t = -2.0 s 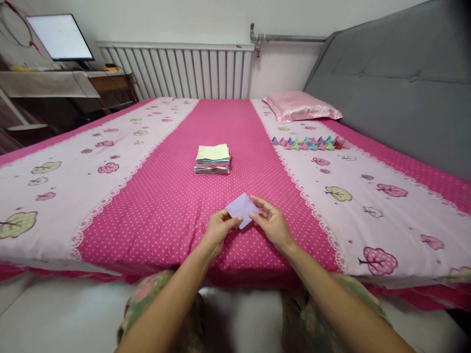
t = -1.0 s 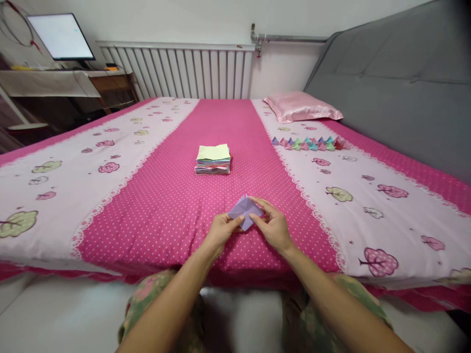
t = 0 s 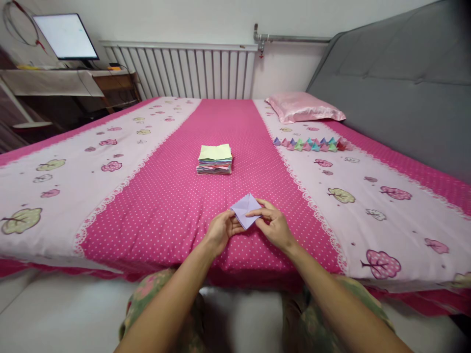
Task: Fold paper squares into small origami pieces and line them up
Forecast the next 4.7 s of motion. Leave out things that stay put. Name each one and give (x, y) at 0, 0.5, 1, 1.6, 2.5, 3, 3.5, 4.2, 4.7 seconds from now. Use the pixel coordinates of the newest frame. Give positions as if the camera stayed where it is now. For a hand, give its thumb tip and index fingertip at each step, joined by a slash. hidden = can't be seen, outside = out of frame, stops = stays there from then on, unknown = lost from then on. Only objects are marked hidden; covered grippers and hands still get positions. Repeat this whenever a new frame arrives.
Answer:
lavender folded origami paper: (247, 210) (245, 208) (246, 213) (247, 216) (237, 209) (245, 213) (250, 212) (252, 215) (257, 211)
left hand: (237, 212)/(246, 211) (248, 213)/(250, 215) (251, 219)/(248, 219) (252, 221)/(249, 226) (242, 213)/(240, 212) (250, 219)/(247, 218) (250, 219)/(248, 219) (248, 222)/(249, 223) (240, 218)/(240, 220)
right hand: (257, 220)/(246, 214) (250, 219)/(251, 218) (252, 217)/(251, 211) (254, 220)/(253, 221) (269, 206)/(267, 205) (250, 217)/(247, 218) (251, 217)/(250, 220) (251, 221)/(254, 224) (257, 214)/(256, 216)

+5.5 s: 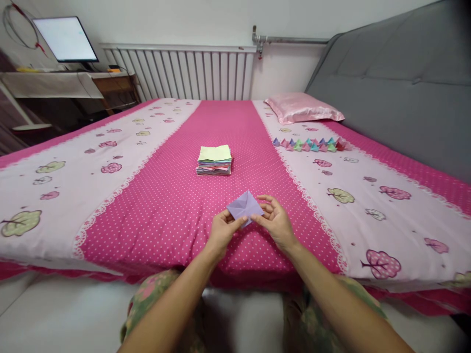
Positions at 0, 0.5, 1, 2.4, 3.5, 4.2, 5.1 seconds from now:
lavender folded origami paper: (246, 208) (244, 209) (240, 209) (239, 208) (252, 217) (253, 225) (255, 221)
left hand: (250, 217)/(246, 211) (247, 217)/(246, 213) (247, 217)/(246, 211) (248, 217)/(244, 214) (251, 219)/(246, 221) (244, 218)/(245, 216) (247, 220)/(248, 220)
right hand: (252, 217)/(256, 199) (250, 217)/(248, 203) (251, 215)/(247, 208) (256, 210)/(253, 211) (251, 218)/(248, 219) (253, 219)/(248, 218) (248, 223)/(252, 217)

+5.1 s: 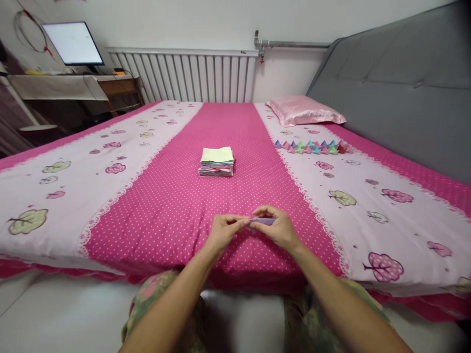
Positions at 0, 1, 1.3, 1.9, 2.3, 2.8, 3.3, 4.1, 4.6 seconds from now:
lavender folded origami paper: (258, 222) (252, 214) (246, 218) (249, 217) (248, 218) (248, 220) (247, 221) stops
left hand: (250, 220)/(250, 221) (251, 220)/(249, 219) (249, 218)/(246, 222) (245, 212)/(248, 220) (245, 214)/(247, 214) (245, 214)/(247, 217) (243, 214)/(245, 218) (241, 212)/(242, 217) (248, 223)/(243, 217)
right hand: (251, 224)/(254, 217) (252, 222)/(251, 217) (252, 223)/(251, 217) (255, 216)/(256, 213) (255, 215)/(251, 211) (253, 217)/(250, 214) stops

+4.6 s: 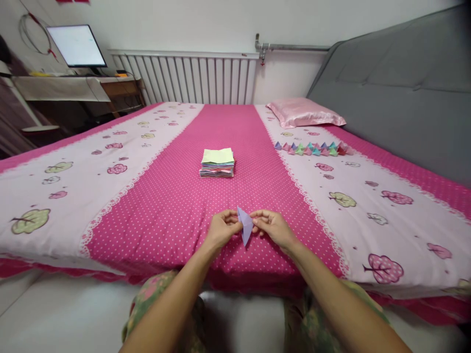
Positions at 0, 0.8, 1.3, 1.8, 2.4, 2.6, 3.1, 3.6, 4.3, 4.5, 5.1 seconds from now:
lavender folded origami paper: (246, 225) (241, 227) (247, 225) (246, 218) (248, 224) (249, 223) (254, 225) stops
left hand: (248, 223)/(244, 218) (249, 221)/(254, 216) (250, 229)/(252, 210) (245, 221)/(245, 205) (253, 227)/(245, 201) (257, 227)/(253, 217) (263, 232)/(258, 240) (266, 235)/(261, 242) (251, 236)/(259, 232) (250, 237)/(258, 233) (251, 235)/(255, 232)
right hand: (251, 219)/(250, 217) (248, 225)/(250, 221) (255, 226)/(242, 215) (256, 219)/(244, 215) (250, 222)/(248, 213) (253, 219)/(250, 215) (255, 215)/(255, 219) (255, 214)/(256, 220) (254, 219)/(254, 219) (260, 230)/(256, 225) (262, 236)/(254, 231)

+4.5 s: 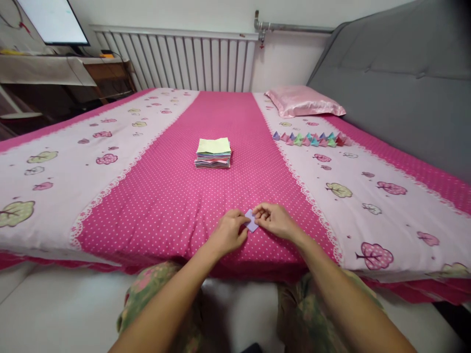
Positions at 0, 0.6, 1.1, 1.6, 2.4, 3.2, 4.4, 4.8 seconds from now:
left hand: (245, 228)/(253, 223) (246, 226)/(250, 223) (243, 221)/(245, 222) (243, 216)/(241, 221) (244, 216)/(245, 219) (240, 218)/(243, 219) (247, 223)/(249, 225) (244, 223)/(250, 223)
right hand: (256, 221)/(251, 216) (258, 227)/(250, 222) (257, 218)/(249, 221) (254, 215)/(252, 214) (253, 213)/(250, 210) (251, 212)/(248, 213) (259, 219)/(247, 211) (265, 222)/(245, 213)

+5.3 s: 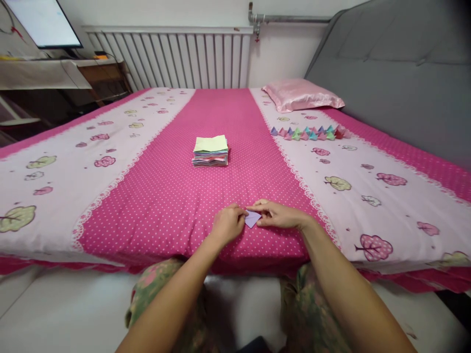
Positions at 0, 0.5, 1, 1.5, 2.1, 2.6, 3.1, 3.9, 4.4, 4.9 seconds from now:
lavender folded origami paper: (252, 218) (251, 220) (250, 219) (248, 218) (248, 217) (240, 208) (240, 202) (243, 207) stops
left hand: (243, 216)/(248, 215) (247, 215)/(247, 214) (245, 216)/(247, 215) (235, 217)/(242, 215) (234, 214)/(241, 216) (248, 212)/(242, 207) (245, 208)/(243, 208) (240, 211)/(242, 205) (239, 214)/(242, 210) (240, 215)/(241, 216)
right hand: (255, 221)/(244, 213) (249, 213)/(245, 210) (249, 215)/(246, 210) (249, 215)/(246, 209) (251, 212)/(247, 208) (248, 203)/(251, 204) (246, 207)/(244, 200) (249, 208)/(246, 205) (249, 212)/(245, 209) (249, 213)/(246, 213)

